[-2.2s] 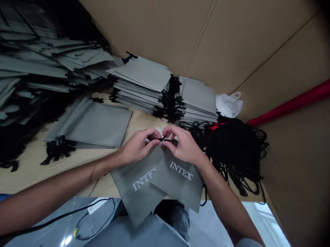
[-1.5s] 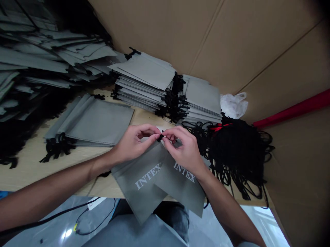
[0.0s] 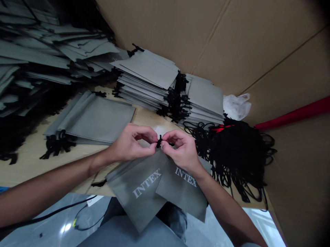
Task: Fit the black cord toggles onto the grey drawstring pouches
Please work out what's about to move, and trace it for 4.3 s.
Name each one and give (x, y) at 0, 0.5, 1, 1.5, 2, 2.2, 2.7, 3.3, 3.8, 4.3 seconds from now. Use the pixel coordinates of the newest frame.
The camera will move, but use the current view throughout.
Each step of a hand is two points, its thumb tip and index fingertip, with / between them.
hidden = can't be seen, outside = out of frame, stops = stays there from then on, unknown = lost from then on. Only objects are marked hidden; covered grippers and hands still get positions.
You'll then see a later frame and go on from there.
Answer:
grey INTEX drawstring pouch: (140, 187) (136, 177) (115, 188) (137, 177) (134, 180) (132, 180) (127, 180) (135, 182) (138, 183) (141, 185)
left hand: (157, 145)/(157, 143) (159, 144)/(150, 152) (156, 149)/(136, 154) (160, 146)/(160, 147) (161, 144)/(162, 147) (162, 144)/(161, 147) (160, 146)/(159, 149) (160, 144)/(157, 149) (157, 146)/(159, 147) (160, 145)/(154, 152)
right hand: (161, 143)/(162, 140) (164, 146)/(162, 132) (162, 147)/(164, 143) (168, 141)/(166, 138) (166, 144)/(165, 140) (165, 145)/(164, 141) (164, 146)/(164, 144) (164, 150)/(165, 140) (160, 148)/(160, 146) (159, 147)/(161, 145)

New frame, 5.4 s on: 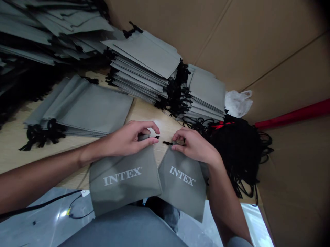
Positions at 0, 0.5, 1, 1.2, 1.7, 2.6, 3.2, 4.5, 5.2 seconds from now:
grey INTEX drawstring pouch: (124, 177) (116, 177) (121, 175) (121, 175) (121, 175) (120, 175) (119, 175) (129, 180) (128, 180)
grey INTEX drawstring pouch: (181, 181) (178, 172) (174, 173) (174, 173) (174, 173) (174, 173) (174, 173) (172, 179) (172, 179)
left hand: (159, 140)/(159, 137) (155, 139)/(155, 137) (158, 136)/(158, 137) (158, 136)/(158, 137) (158, 137)/(158, 138) (159, 137)/(158, 138) (158, 138)/(159, 139) (154, 142)/(152, 140) (153, 145)/(151, 154)
right hand: (173, 147)/(174, 142) (170, 139)/(168, 137) (165, 140)/(164, 140) (164, 140)/(163, 140) (165, 139)/(164, 140) (165, 138)/(164, 140) (165, 138)/(165, 141) (155, 144)/(156, 144) (152, 149)/(158, 142)

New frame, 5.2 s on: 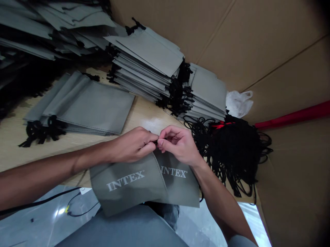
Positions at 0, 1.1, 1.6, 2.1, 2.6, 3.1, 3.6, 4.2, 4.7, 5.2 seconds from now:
grey INTEX drawstring pouch: (129, 178) hidden (179, 118) (174, 155) (147, 167) (139, 170) (137, 171) (138, 172) (136, 174) (132, 179)
right hand: (154, 147)/(160, 140) (179, 145)/(174, 117) (201, 163)/(187, 104) (198, 114)/(177, 126) (161, 149)/(163, 146) (161, 134)/(160, 129) (163, 133)/(162, 131) (163, 134)/(160, 132) (164, 137)/(160, 135) (161, 141)/(158, 141)

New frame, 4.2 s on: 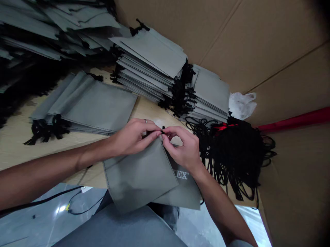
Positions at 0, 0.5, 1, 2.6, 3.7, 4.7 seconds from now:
grey INTEX drawstring pouch: (140, 172) (138, 174) (134, 179) (138, 178) (123, 185) (125, 169)
left hand: (160, 134)/(163, 137) (157, 136)/(162, 138) (155, 142)/(157, 143) unknown
right hand: (165, 135)/(163, 133) (166, 137)/(163, 136) (163, 142)/(160, 141) (163, 140)/(161, 139) (163, 145)/(164, 140) (171, 139)/(171, 135)

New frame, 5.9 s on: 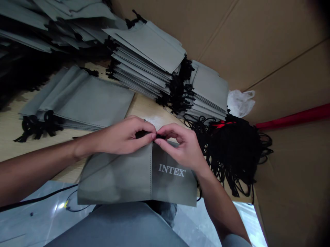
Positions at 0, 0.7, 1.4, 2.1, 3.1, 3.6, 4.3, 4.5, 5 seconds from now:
grey INTEX drawstring pouch: (119, 172) (122, 173) (113, 176) (129, 183) (121, 168) (121, 169) stops
grey INTEX drawstring pouch: (171, 174) (171, 174) (171, 174) (171, 174) (175, 168) (172, 169) (170, 172) stops
left hand: (155, 138)/(151, 145) (152, 139)/(148, 141) (148, 141)/(141, 147) (149, 141)/(144, 156) (153, 131)/(155, 128) (155, 133)/(157, 132) (156, 135)/(158, 133) stops
right hand: (157, 143)/(158, 135) (155, 139)/(153, 137) (153, 142)/(151, 140) (155, 144)/(158, 141) (166, 137)/(165, 138) (166, 135)/(165, 137) (164, 134)/(165, 137) stops

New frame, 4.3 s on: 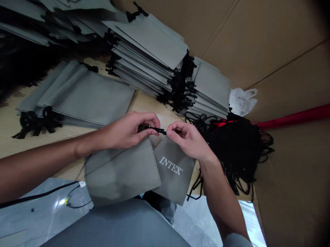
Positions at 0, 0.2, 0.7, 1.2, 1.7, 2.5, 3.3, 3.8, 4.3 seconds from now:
grey INTEX drawstring pouch: (122, 169) (122, 169) (121, 169) (121, 169) (129, 166) (138, 156) (112, 97) (93, 103) (92, 103)
left hand: (157, 133)/(159, 130) (158, 133)/(159, 131) (158, 134)/(160, 132) (158, 136)/(153, 125) (157, 134)/(155, 138) (158, 119)/(153, 126) (96, 73)/(86, 53) (86, 76)/(59, 78) (90, 90)/(79, 82)
right hand: (165, 132)/(166, 134) (165, 132)/(168, 136) (164, 132)/(167, 136) (160, 137)/(158, 130) (163, 133)/(162, 131) (169, 132)/(163, 130) (139, 92)/(151, 104) (119, 99)/(128, 106) (119, 108)/(124, 107)

